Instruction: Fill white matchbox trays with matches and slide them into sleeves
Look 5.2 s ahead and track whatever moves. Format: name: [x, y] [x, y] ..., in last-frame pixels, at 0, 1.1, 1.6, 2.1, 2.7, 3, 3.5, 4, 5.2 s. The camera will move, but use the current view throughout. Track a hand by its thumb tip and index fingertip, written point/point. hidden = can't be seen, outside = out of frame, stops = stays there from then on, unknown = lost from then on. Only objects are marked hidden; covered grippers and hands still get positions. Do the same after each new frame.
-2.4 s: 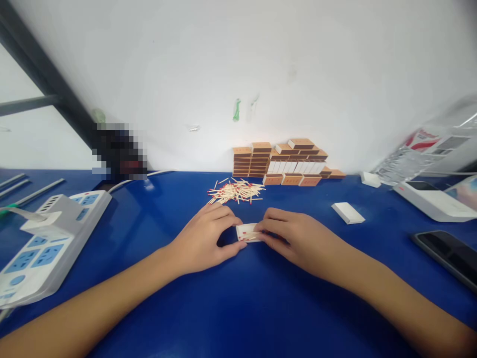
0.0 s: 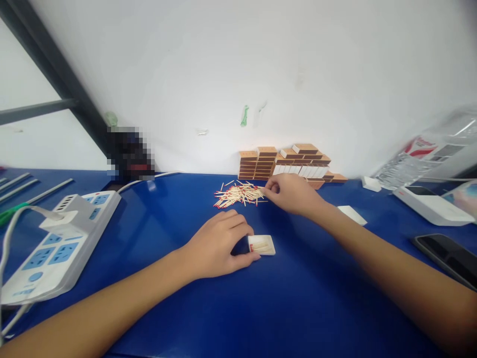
white matchbox tray: [262, 245] [258, 237] [259, 239] [259, 239] [259, 241] [258, 241] [258, 241] [255, 234] [257, 234]
small bunch of red-tipped matches: [262, 189] [271, 220] [258, 239] [258, 241] hidden hidden hidden hidden hidden
small bunch of red-tipped matches: hidden hidden hidden hidden [261, 192] [262, 199] [268, 199] [261, 221] [257, 234]
left hand: [261, 257]/[255, 242] [255, 246]/[250, 233] [256, 248]/[250, 237] [256, 249]/[253, 236] [256, 252]/[252, 237] [257, 252]/[252, 237] [256, 250]/[252, 236] [254, 244]/[248, 232] [255, 245]/[248, 231]
right hand: [266, 191]/[270, 196] [281, 226]/[286, 227] [268, 243]/[272, 245] [262, 215]/[269, 222] [266, 191]/[269, 193] [270, 198]/[272, 203] [273, 198]/[275, 200] [270, 219]/[272, 222] [267, 234]/[271, 242]

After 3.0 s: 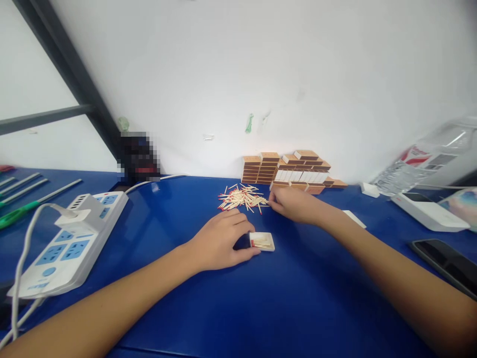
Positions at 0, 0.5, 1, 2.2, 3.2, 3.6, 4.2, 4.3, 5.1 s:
white matchbox tray: [262, 242] [262, 242] [259, 235] [261, 235] [260, 237] [261, 237] [261, 237] [262, 238] [256, 223]
small bunch of red-tipped matches: [265, 202] [270, 202] [265, 223] [260, 235] [260, 238] [259, 238] [260, 237] hidden hidden
left hand: [260, 252]/[256, 238] [260, 250]/[256, 237] [258, 245]/[252, 233] [258, 246]/[252, 233] [258, 246]/[253, 233] [259, 247]/[252, 234] [259, 247]/[251, 236] [259, 247]/[250, 236] [255, 235]/[247, 224]
right hand: [273, 201]/[275, 206] [275, 201]/[277, 204] [274, 221]/[274, 224] [270, 235]/[274, 244] [265, 235]/[269, 241] [267, 235]/[271, 241] [258, 233]/[264, 240] [259, 230]/[265, 235] [277, 204]/[282, 210]

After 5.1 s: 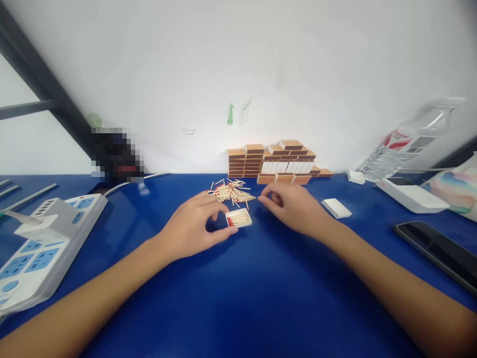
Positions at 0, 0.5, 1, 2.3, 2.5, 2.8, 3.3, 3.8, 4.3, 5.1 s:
white matchbox tray: [238, 219] [243, 231] [243, 233] [240, 228] [244, 231] [244, 230] [241, 229] [238, 226] [240, 226] [237, 224]
red-tipped matchsticks: hidden [252, 207] [255, 205] [240, 227] hidden hidden hidden hidden hidden hidden
red-tipped matchsticks: hidden hidden hidden hidden hidden [247, 196] [253, 199] [239, 222] hidden hidden
left hand: [237, 232]/[230, 221] [240, 241]/[233, 229] [241, 244]/[235, 230] [238, 239]/[230, 229] [242, 245]/[236, 231] [243, 244]/[237, 230] [238, 239]/[232, 227] [236, 237]/[230, 225] [238, 240]/[232, 228] [234, 233]/[227, 223]
right hand: [261, 198]/[267, 204] [254, 204]/[255, 209] [259, 204]/[261, 207] [249, 224]/[248, 227] [252, 207]/[255, 210] [251, 198]/[253, 195] [261, 197]/[263, 202] [247, 220]/[248, 223] [249, 209]/[248, 211] [254, 205]/[255, 211]

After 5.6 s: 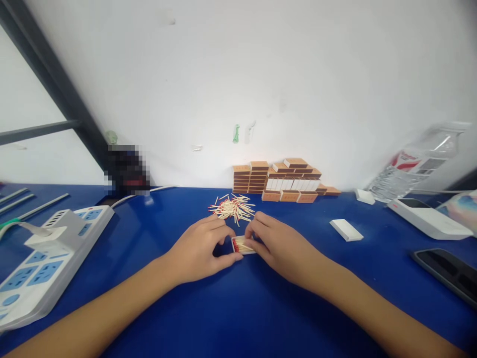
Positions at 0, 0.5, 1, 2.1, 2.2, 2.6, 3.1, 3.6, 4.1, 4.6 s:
red-tipped matchsticks: hidden [245, 219] [244, 218] [242, 241] [243, 244] [242, 246] [243, 246] hidden hidden hidden
right hand: [249, 240]/[250, 243] [258, 222]/[260, 229] [250, 219]/[254, 223] [251, 238]/[248, 241] [250, 240]/[249, 244] [247, 247]/[254, 250] [248, 244]/[252, 248] [259, 219]/[263, 223] [254, 222]/[259, 232] [256, 223]/[259, 227]

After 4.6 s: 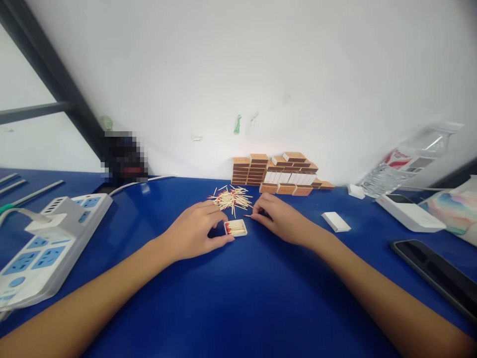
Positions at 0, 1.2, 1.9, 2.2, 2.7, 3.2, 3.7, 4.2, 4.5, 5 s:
white matchbox tray: [236, 229] [240, 235] [240, 237] [241, 239] [242, 238] [241, 239] [242, 239] [239, 231] [244, 238] [239, 234]
red-tipped matchstick: [250, 216] [239, 233] [238, 236] [238, 238] [240, 236] [239, 237] [239, 237] hidden hidden hidden
left hand: [233, 239]/[226, 230] [236, 244]/[229, 234] [239, 246]/[229, 236] [239, 249]/[226, 241] [239, 248]/[230, 238] [238, 248]/[228, 239] [239, 248]/[230, 237] stops
right hand: [253, 214]/[255, 218] [246, 230]/[247, 234] [241, 233]/[242, 237] [240, 233]/[238, 238] [242, 232]/[244, 237] [240, 234]/[244, 239] [242, 233]/[247, 238] [252, 221]/[254, 226] [261, 205]/[264, 209] [261, 205]/[263, 208]

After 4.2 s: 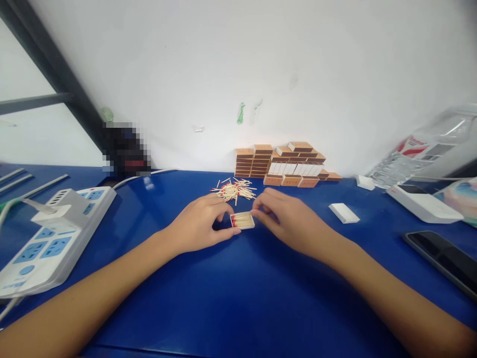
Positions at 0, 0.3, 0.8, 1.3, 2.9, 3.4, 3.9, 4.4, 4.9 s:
white matchbox tray: [242, 221] [247, 227] [243, 223] [242, 223] [245, 221] [237, 197] [241, 199] [241, 199] [240, 226]
brown matchbox sleeve: [323, 171] [323, 171] [323, 171] [323, 171] [325, 171] [301, 162] [260, 193] [260, 194] [245, 221]
red-tipped matchstick: hidden hidden [255, 194] [243, 218] hidden hidden hidden hidden hidden
left hand: [239, 232]/[233, 222] [242, 234]/[235, 223] [241, 235]/[234, 223] [241, 233]/[233, 222] [241, 230]/[235, 221] [234, 210]/[227, 200] [237, 211]/[232, 197] [238, 210]/[233, 192] [253, 243]/[247, 209]
right hand: [256, 210]/[258, 215] [265, 195]/[268, 199] [265, 195]/[266, 198] [250, 216]/[253, 220] [321, 170]/[329, 176] [311, 159]/[314, 169] [267, 187]/[270, 192] [268, 187]/[260, 186] [248, 219]/[232, 212]

